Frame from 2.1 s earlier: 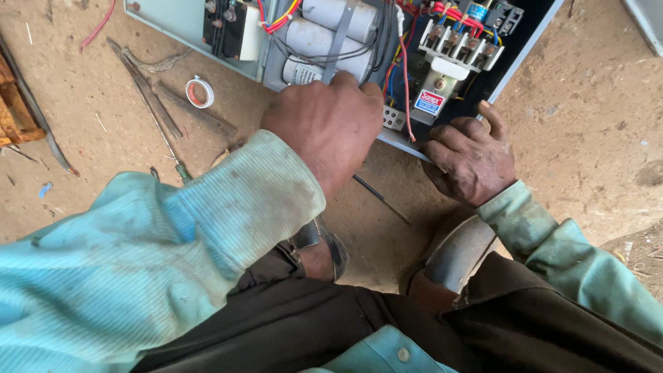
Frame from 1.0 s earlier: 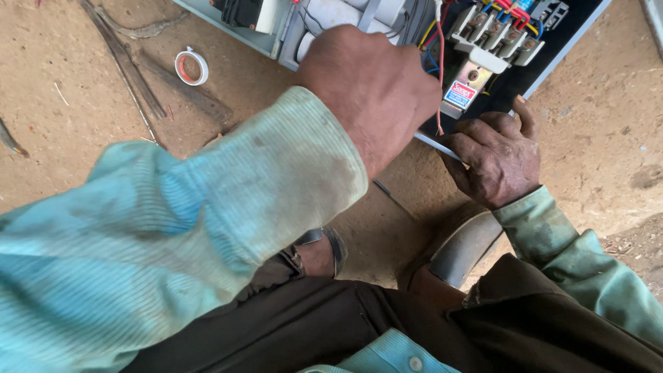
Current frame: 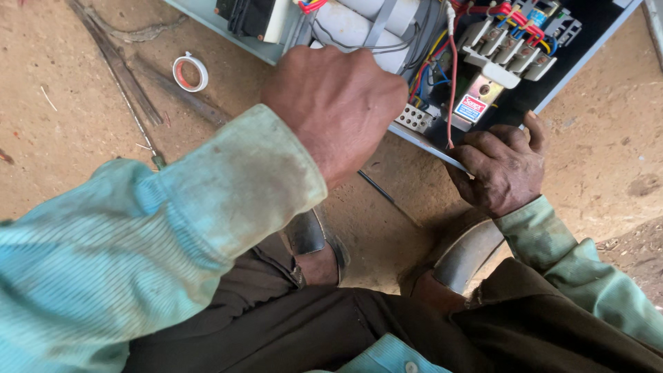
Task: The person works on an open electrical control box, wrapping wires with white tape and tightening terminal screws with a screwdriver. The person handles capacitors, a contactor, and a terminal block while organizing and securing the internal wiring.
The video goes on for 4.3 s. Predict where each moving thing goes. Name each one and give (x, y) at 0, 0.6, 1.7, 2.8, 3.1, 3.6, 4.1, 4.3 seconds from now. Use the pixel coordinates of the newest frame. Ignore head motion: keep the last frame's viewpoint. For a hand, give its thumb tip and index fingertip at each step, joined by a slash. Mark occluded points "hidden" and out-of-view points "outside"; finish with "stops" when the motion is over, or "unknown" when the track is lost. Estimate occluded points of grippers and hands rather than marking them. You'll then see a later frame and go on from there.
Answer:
yellow screwdriver: hidden (388, 103) (420, 106) (420, 108) (404, 113) (412, 113) (429, 109) (421, 107)
left hand: (370, 105)/(364, 107) (345, 121)/(334, 123) (378, 140)/(365, 135) (372, 129)/(362, 117) (388, 119)/(362, 104) (388, 133)/(371, 123) (391, 125)/(377, 123) (397, 120)/(382, 97)

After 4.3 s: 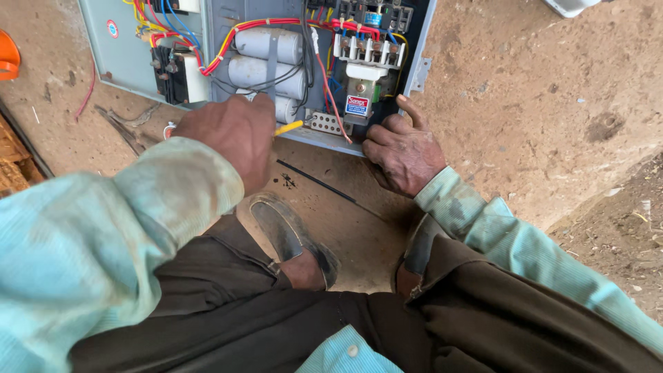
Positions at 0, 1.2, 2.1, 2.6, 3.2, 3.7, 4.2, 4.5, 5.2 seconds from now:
yellow screwdriver: (288, 127) (274, 130) (244, 144) (239, 139) (240, 139) (273, 136) (297, 131) (295, 143) (306, 129)
left hand: (267, 144)/(251, 131) (243, 142)/(232, 141) (207, 168)/(205, 161) (221, 173)/(203, 175) (215, 171)/(203, 170) (250, 180)/(239, 172) (281, 181)/(273, 168) (283, 165)/(275, 160) (287, 170)/(275, 169)
right hand: (375, 158)/(369, 153) (369, 159)/(366, 151) (369, 162)/(371, 156) (377, 166)/(382, 158) (377, 167)/(379, 156) (375, 168)/(376, 158) (374, 165)/(369, 154) (375, 162)/(371, 155) (379, 163)/(374, 157)

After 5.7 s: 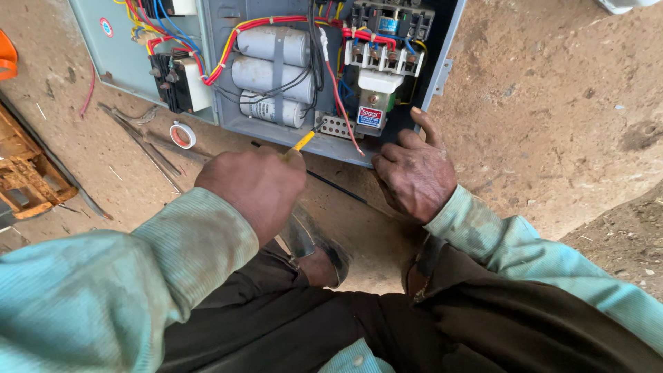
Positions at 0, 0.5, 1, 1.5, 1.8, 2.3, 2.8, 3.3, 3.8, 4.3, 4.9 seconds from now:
yellow screwdriver: (302, 142) (320, 132) (308, 133) (306, 137) (306, 138) (318, 218) (319, 248) (431, 106) (418, 127) (332, 136) (269, 124)
left hand: (280, 188)/(283, 171) (299, 168)/(294, 166) (295, 151)/(290, 151) (297, 155)/(289, 143) (280, 151)/(277, 150) (274, 232)/(256, 219) (241, 276)/(233, 261) (271, 249)/(290, 220) (282, 221)/(304, 212) (266, 186)/(258, 165) (240, 156)/(237, 132)
right hand: (385, 178)/(377, 165) (385, 169)/(383, 161) (384, 170)/(384, 164) (387, 168)/(384, 156) (388, 171)/(381, 152) (326, 230)/(315, 196) (378, 239)/(373, 217) (552, 37)/(499, 67) (513, 88)/(467, 93) (390, 107)/(372, 99) (384, 120)/(376, 114)

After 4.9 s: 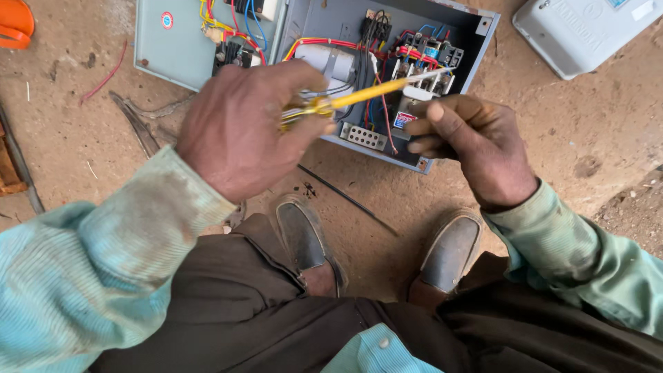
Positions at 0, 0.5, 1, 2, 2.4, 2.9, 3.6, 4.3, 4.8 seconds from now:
yellow screwdriver: (357, 97) (309, 131) (309, 133) (360, 131) (354, 139) (353, 141) (360, 138) (344, 146) (363, 136)
left hand: (327, 123)/(320, 104) (283, 144)/(288, 132) (280, 143)/(286, 135) (337, 161)/(332, 155) (336, 153)/(335, 147) (329, 175)/(324, 171) (339, 180)/(326, 176) (333, 154)/(316, 162) (342, 180)/(333, 182)
right hand: (442, 110)/(425, 110) (419, 178)/(423, 156) (416, 178)/(422, 160) (414, 183)/(413, 165) (416, 183)/(420, 171) (415, 182)/(421, 172) (415, 181)/(424, 169) (412, 184)/(423, 170) (413, 184)/(426, 174)

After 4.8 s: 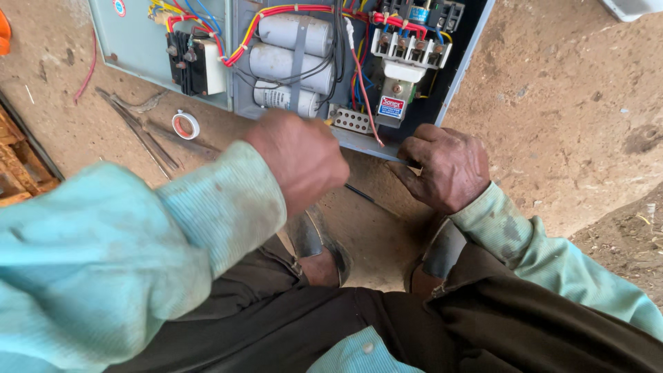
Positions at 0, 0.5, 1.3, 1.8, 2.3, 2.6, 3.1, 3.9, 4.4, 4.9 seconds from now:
yellow screwdriver: (327, 122) (323, 126) (316, 128) (305, 116) (212, 101) (228, 109) (238, 124) (260, 110) (253, 124) (345, 250)
open grey electrical control box: (333, 57) (333, 57) (333, 57) (333, 57) (333, 57) (343, 45) (343, 78) (336, 83) (336, 71) (306, 43)
left hand: (305, 172)/(298, 174) (299, 160)/(294, 158) (295, 158)/(287, 157) (273, 135)/(268, 131) (206, 137)/(200, 125) (209, 147)/(206, 135) (215, 148)/(216, 135) (219, 131)/(214, 130) (229, 155)/(210, 146) (316, 276)/(293, 267)
right hand: (393, 170)/(408, 158) (395, 165)/(409, 155) (393, 163)/(406, 151) (401, 160)/(407, 144) (451, 51)/(475, 13) outside outside outside outside (376, 251)/(370, 228)

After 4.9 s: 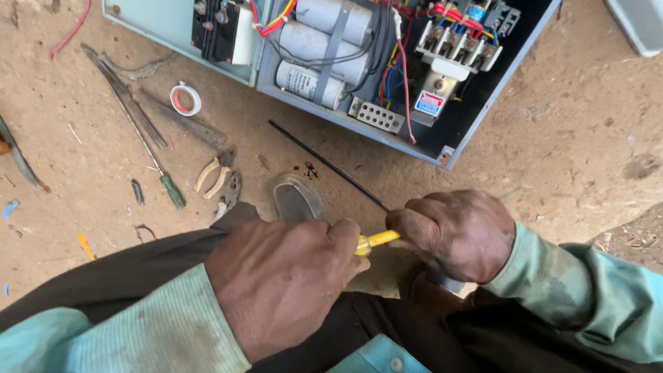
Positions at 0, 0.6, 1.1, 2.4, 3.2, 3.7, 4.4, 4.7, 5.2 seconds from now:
yellow screwdriver: (379, 239) (539, 74) (453, 107) (468, 82) (309, 85) (336, 88) (351, 94) (357, 96) (356, 108)
open grey electrical control box: (368, 50) (368, 50) (368, 50) (368, 50) (368, 50) (368, 50) (384, 17) (394, 27) (404, 30)
left hand: (353, 262)/(325, 252) (376, 153)/(369, 146) (386, 142)/(382, 149) (436, 104)/(423, 90) (281, 91)/(281, 87) (307, 114)/(299, 113) (338, 130)/(337, 118) (336, 129)/(327, 126) (334, 144)/(330, 145)
right hand: (406, 244)/(402, 219) (559, 65)/(514, 76) (481, 97)/(448, 102) (488, 64)/(453, 78) (415, 121)/(476, 60) (413, 125)/(467, 68) (409, 122)/(465, 72) (415, 121)/(477, 71) (491, 37)/outside

